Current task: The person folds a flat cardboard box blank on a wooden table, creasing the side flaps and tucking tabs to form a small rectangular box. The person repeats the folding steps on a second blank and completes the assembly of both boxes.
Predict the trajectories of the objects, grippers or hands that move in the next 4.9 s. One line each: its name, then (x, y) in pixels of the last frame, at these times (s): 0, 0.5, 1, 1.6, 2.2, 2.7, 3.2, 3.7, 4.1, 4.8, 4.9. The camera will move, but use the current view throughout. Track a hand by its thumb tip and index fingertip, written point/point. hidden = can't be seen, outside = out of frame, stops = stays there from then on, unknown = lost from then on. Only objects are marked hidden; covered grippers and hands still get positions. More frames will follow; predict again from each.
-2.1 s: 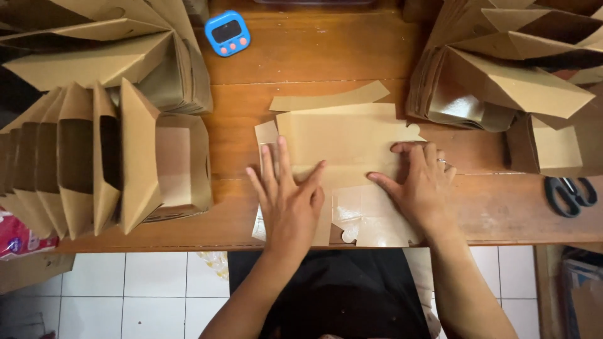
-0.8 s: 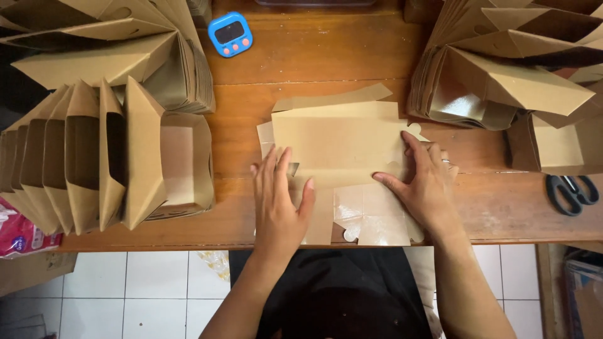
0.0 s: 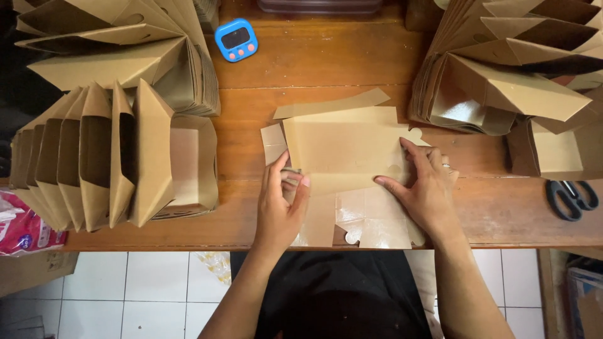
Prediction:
brown cardboard box blank: (345, 149) (355, 160) (339, 187) (351, 193) (341, 203) (339, 213) (338, 218) (336, 219) (337, 225) (345, 213) (341, 209)
left hand: (304, 181)/(285, 154) (289, 179)/(289, 174) (260, 171)/(277, 173) (306, 154)/(294, 134) (307, 151)/(301, 123) (302, 159)/(313, 158) (331, 198)/(331, 152) (310, 189)/(289, 136) (310, 198)/(298, 149) (284, 184)/(262, 167) (301, 186)/(272, 164)
right hand: (378, 182)/(402, 142) (398, 187)/(423, 164) (393, 209)/(390, 211) (379, 146)/(390, 128) (372, 161)/(380, 121) (372, 158)/(375, 164) (349, 190)/(340, 173) (370, 173)/(387, 130) (362, 197)/(366, 153) (377, 181)/(391, 173) (365, 184)/(381, 182)

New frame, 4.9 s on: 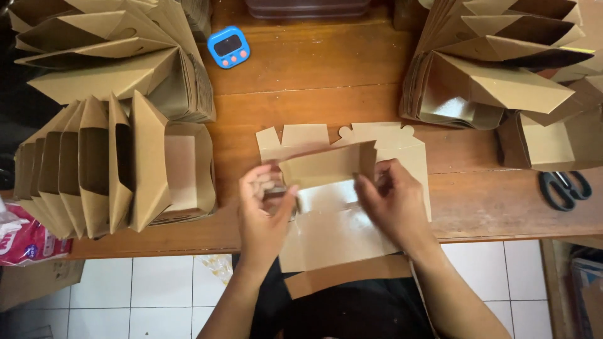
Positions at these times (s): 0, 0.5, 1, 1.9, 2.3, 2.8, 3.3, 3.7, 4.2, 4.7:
brown cardboard box blank: (335, 209) (346, 183) (301, 178) (306, 176) (316, 190) (315, 190) (310, 189) (310, 189) (317, 183) (322, 171)
left hand: (295, 188)/(266, 167) (310, 203)/(311, 187) (334, 208)/(337, 189) (328, 199)/(335, 187) (344, 216)/(346, 208) (348, 213)/(352, 206) (346, 215)/(354, 204) (347, 217)/(346, 213) (339, 233)/(341, 236) (330, 220)/(331, 219)
right hand: (358, 183)/(373, 180) (396, 184)/(410, 183) (347, 215)/(349, 195) (357, 221)/(353, 200) (363, 225)/(376, 215) (362, 208)/(381, 210) (359, 206)/(372, 204) (357, 210)/(360, 204) (375, 190)/(367, 182) (364, 227)/(374, 223)

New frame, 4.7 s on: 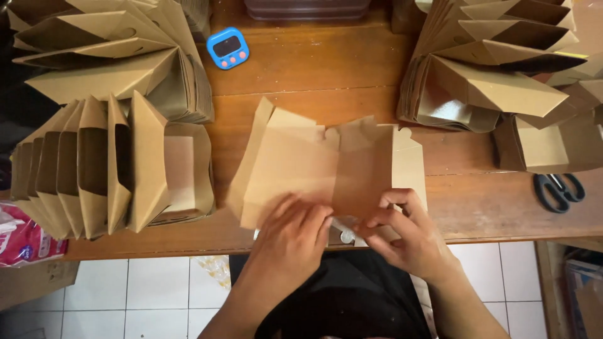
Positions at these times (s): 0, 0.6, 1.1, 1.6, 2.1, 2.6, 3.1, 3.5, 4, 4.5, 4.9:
brown cardboard box blank: (320, 171) (300, 178) (297, 179) (297, 180) (296, 174) (322, 166) (322, 139) (302, 185) (309, 179) (318, 182) (315, 182)
left hand: (328, 220)/(329, 219) (335, 200)/(330, 195) (331, 203)/(326, 215) (326, 215)/(331, 223) (317, 222)/(342, 196) (312, 224)/(335, 227) (300, 197)/(310, 185) (346, 196)/(342, 199) (349, 199)/(355, 197) (361, 215)/(359, 222) (354, 213)/(358, 219)
right hand: (361, 228)/(371, 223) (350, 215)/(350, 202) (354, 219)/(348, 209) (357, 227)/(348, 217) (346, 222)/(355, 196) (436, 160)/(444, 139) (395, 172)/(398, 159) (354, 230)/(346, 208) (366, 238)/(365, 225) (379, 221)/(389, 217) (369, 209)/(381, 212)

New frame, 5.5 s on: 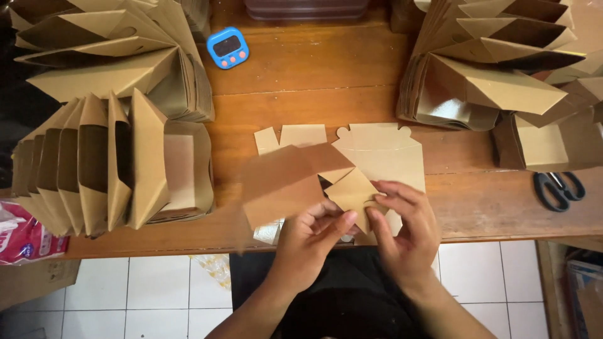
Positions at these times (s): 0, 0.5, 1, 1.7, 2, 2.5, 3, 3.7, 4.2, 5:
brown cardboard box blank: (309, 186) (314, 177) (373, 160) (347, 168) (329, 166) (336, 172) (333, 171) (331, 186) (324, 186) (315, 200)
left hand: (354, 218)/(355, 220) (352, 216)/(354, 210) (349, 215)/(352, 208) (344, 209)/(345, 210) (344, 205)/(339, 212) (345, 198)/(337, 210) (354, 209)/(355, 199) (346, 237)/(337, 207) (351, 211)/(349, 226) (364, 226)/(358, 219)
right hand: (372, 207)/(378, 199) (378, 214)/(376, 196) (369, 214)/(400, 196) (372, 214)/(376, 204) (364, 222)/(353, 210) (362, 215)/(356, 205) (362, 219)/(366, 205) (382, 216)/(384, 208) (390, 218)/(393, 216) (377, 216)/(382, 222)

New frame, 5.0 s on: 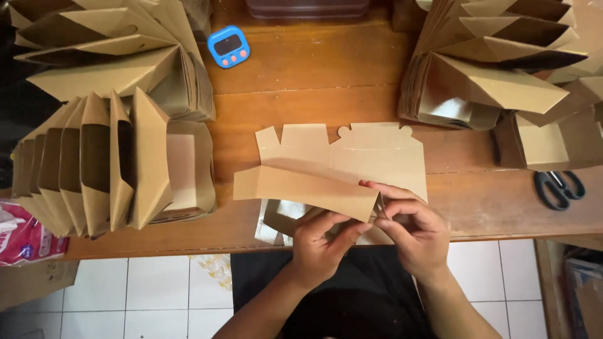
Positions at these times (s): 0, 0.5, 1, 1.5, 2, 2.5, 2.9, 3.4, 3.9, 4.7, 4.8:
brown cardboard box blank: (316, 200) (313, 197) (313, 202) (309, 194) (313, 200) (319, 205) (317, 206) (316, 198) (318, 208) (340, 211) (344, 210)
left hand: (365, 226)/(359, 219) (362, 219)/(362, 212) (362, 217)/(357, 206) (362, 216)/(360, 197) (363, 214)/(365, 204) (366, 224)/(363, 204) (355, 217)/(356, 198) (354, 206)/(353, 197) (368, 219)/(366, 194) (382, 275)/(390, 257) (354, 293)/(362, 267)
right hand: (378, 216)/(383, 222) (372, 213)/(375, 210) (378, 213)/(378, 209) (364, 210)/(363, 208) (366, 208)/(372, 204) (379, 205)/(385, 211) (371, 220)/(387, 215) (364, 212)/(377, 200) (378, 195)/(377, 199) (402, 191)/(405, 202) (407, 190)/(411, 200)

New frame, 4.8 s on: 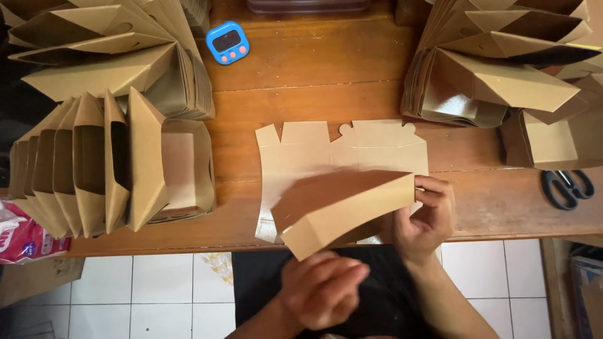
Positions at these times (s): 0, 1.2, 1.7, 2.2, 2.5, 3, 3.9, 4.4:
brown cardboard box blank: (345, 209) (341, 183) (362, 189) (367, 183) (369, 180) stops
left hand: (354, 295)/(362, 269) (309, 207)/(288, 194) (324, 215)/(322, 205) (332, 224)/(331, 210) (332, 215)/(334, 206) (331, 215)/(329, 209) (325, 211)/(322, 206) (331, 215)/(329, 209)
right hand: (409, 189)/(413, 199) (359, 216)/(387, 178) (342, 230)/(351, 213) (356, 214)/(358, 210) (346, 211)/(351, 209) (345, 213)/(350, 208) (348, 207)/(348, 207) (344, 207)/(348, 200)

